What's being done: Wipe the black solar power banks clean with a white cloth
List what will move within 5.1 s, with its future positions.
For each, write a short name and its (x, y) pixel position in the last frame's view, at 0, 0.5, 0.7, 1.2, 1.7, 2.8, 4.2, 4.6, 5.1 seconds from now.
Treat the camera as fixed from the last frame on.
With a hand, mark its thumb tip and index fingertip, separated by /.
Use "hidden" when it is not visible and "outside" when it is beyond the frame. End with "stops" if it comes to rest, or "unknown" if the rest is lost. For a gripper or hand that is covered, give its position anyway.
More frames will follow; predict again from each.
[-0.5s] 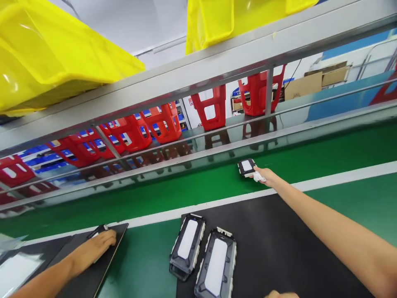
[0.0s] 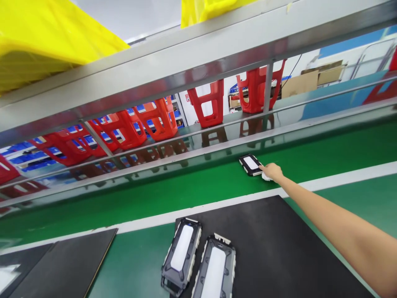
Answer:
black solar power bank: (251, 164) (269, 177) stops
black solar power bank: (182, 251) (182, 251) (185, 250) (185, 246) (221, 250) (223, 240) (223, 241) (234, 234) (262, 265)
white cloth: (266, 176) (266, 223) (262, 249) (263, 252) outside outside outside outside (285, 252)
right hand: (260, 165)/(263, 165) (247, 203)/(250, 209) (241, 230)/(246, 238) (240, 229)/(244, 235) (246, 246)/(234, 253) outside (289, 283)/(293, 290) outside (266, 233)/(259, 248)

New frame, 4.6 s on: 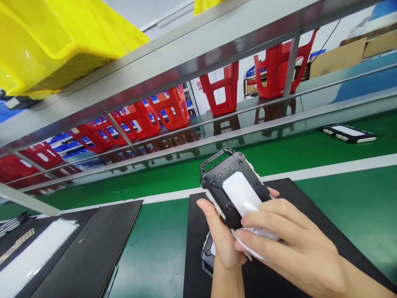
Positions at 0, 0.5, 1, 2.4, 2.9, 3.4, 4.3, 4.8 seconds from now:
black solar power bank: (239, 197) (266, 217) (255, 214) (245, 224) (244, 220) (243, 217) (234, 213) (250, 212)
white cloth: (257, 234) (268, 181) (313, 172) hidden (238, 200) (284, 209) (304, 272) (290, 286)
left hand: (195, 198)/(269, 190) (222, 196)/(242, 186) (209, 194)/(274, 196) (209, 222)/(242, 173) unknown
right hand: (257, 233)/(243, 238) (256, 170)/(251, 182) (286, 161)/(282, 163) unknown

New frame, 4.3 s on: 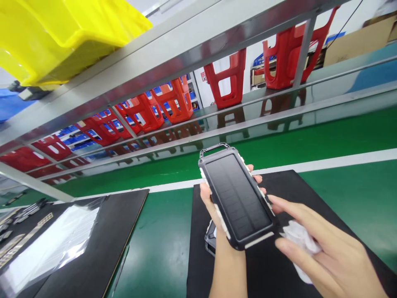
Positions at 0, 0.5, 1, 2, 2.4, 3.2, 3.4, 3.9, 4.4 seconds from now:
black solar power bank: (238, 197) (259, 194) (308, 165) hidden hidden hidden hidden hidden hidden
white cloth: (301, 246) (287, 259) (350, 247) hidden hidden hidden hidden hidden hidden
left hand: (203, 180)/(249, 168) (256, 178)/(223, 165) (338, 229)/(221, 153) unknown
right hand: (280, 234)/(271, 205) (279, 235)/(249, 204) (334, 182)/(268, 207) unknown

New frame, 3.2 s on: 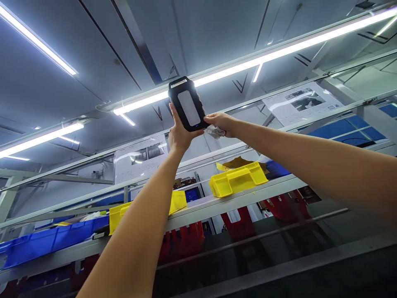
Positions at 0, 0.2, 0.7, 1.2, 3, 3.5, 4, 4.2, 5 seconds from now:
black solar power bank: (188, 106) (187, 105) (186, 106) (217, 173) outside outside stops
white cloth: (215, 131) (213, 129) (213, 132) (255, 217) outside outside outside hidden outside
left hand: (201, 132)/(169, 104) (200, 129)/(167, 102) (199, 133)/(167, 105) (240, 207)/(193, 175) unknown
right hand: (200, 118)/(200, 124) (198, 116)/(199, 122) (198, 119)/(199, 125) (233, 187)/(233, 195) outside outside outside outside outside

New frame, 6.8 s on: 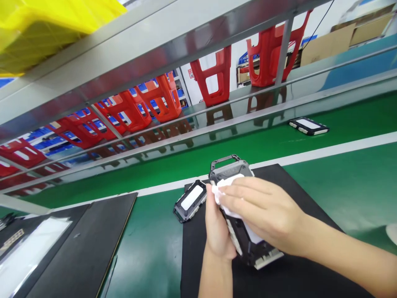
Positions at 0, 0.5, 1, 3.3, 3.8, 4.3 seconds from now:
black solar power bank: (243, 212) (221, 202) (228, 207) (225, 219) (216, 222) (217, 221)
white cloth: (225, 195) (256, 237) (272, 195) (241, 211) (286, 222) (269, 267)
left hand: (212, 182)/(242, 180) (190, 182)/(228, 175) (193, 183)/(237, 178) (189, 194)/(220, 174) (173, 198)/(213, 170) (172, 203)/(218, 177)
right hand: (233, 201)/(221, 203) (271, 244)/(250, 243) (268, 184)/(256, 186) (243, 211)/(228, 215) (279, 215)/(264, 217) (249, 238)/(232, 244)

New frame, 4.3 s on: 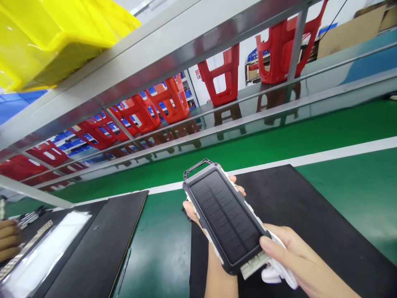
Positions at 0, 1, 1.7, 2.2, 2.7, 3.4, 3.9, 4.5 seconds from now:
black solar power bank: (225, 218) (225, 204) (231, 207) (231, 205) (232, 146) hidden hidden hidden
white cloth: (278, 265) (280, 246) (269, 217) (284, 245) (301, 205) hidden hidden hidden
left hand: (182, 200)/(226, 176) (197, 194)/(222, 174) (194, 193)/(233, 170) (194, 186)/(236, 165) (251, 203)/(176, 149) unknown
right hand: (257, 236)/(240, 242) (262, 244)/(260, 225) (271, 212)/(251, 213) (265, 215)/(241, 217) (274, 171)/(233, 164) unknown

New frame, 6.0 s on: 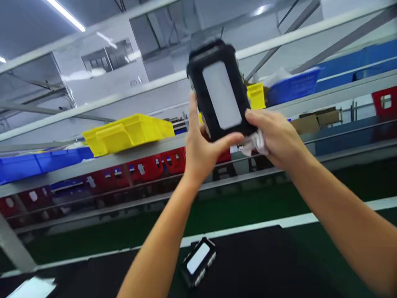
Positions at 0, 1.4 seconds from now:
left hand: (242, 136)/(189, 96) (202, 280)/(184, 249)

